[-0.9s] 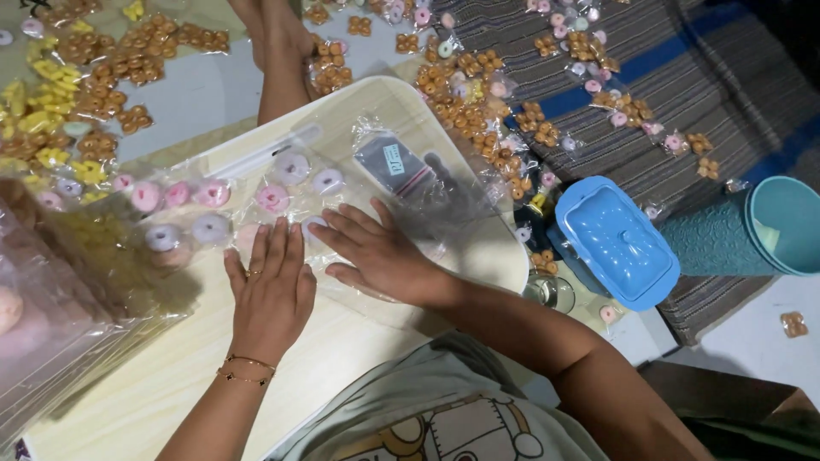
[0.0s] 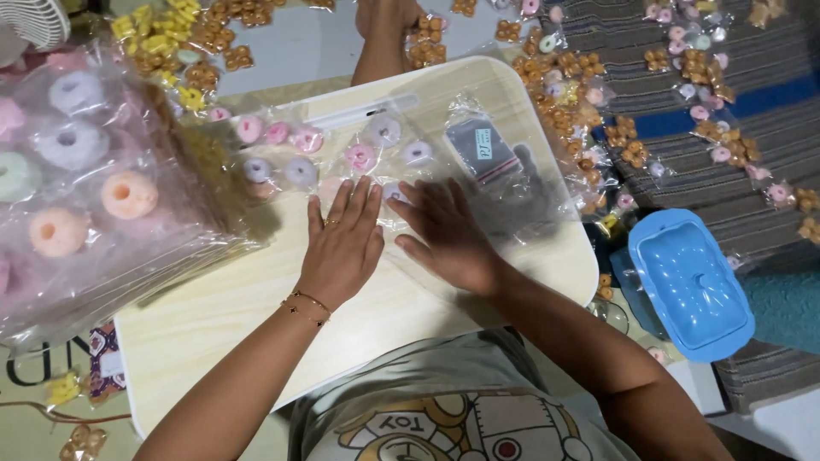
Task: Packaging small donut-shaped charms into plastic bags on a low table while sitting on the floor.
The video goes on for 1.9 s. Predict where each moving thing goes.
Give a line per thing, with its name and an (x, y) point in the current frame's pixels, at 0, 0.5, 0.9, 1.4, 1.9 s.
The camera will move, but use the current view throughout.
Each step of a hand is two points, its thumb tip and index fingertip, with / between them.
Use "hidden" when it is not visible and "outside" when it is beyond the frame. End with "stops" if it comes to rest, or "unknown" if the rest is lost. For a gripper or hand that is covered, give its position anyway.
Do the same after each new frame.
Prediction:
right hand: (399, 243)/(389, 202) (396, 242)/(387, 200) (397, 241)/(387, 201) (456, 332)/(433, 291) (319, 197)/(311, 182)

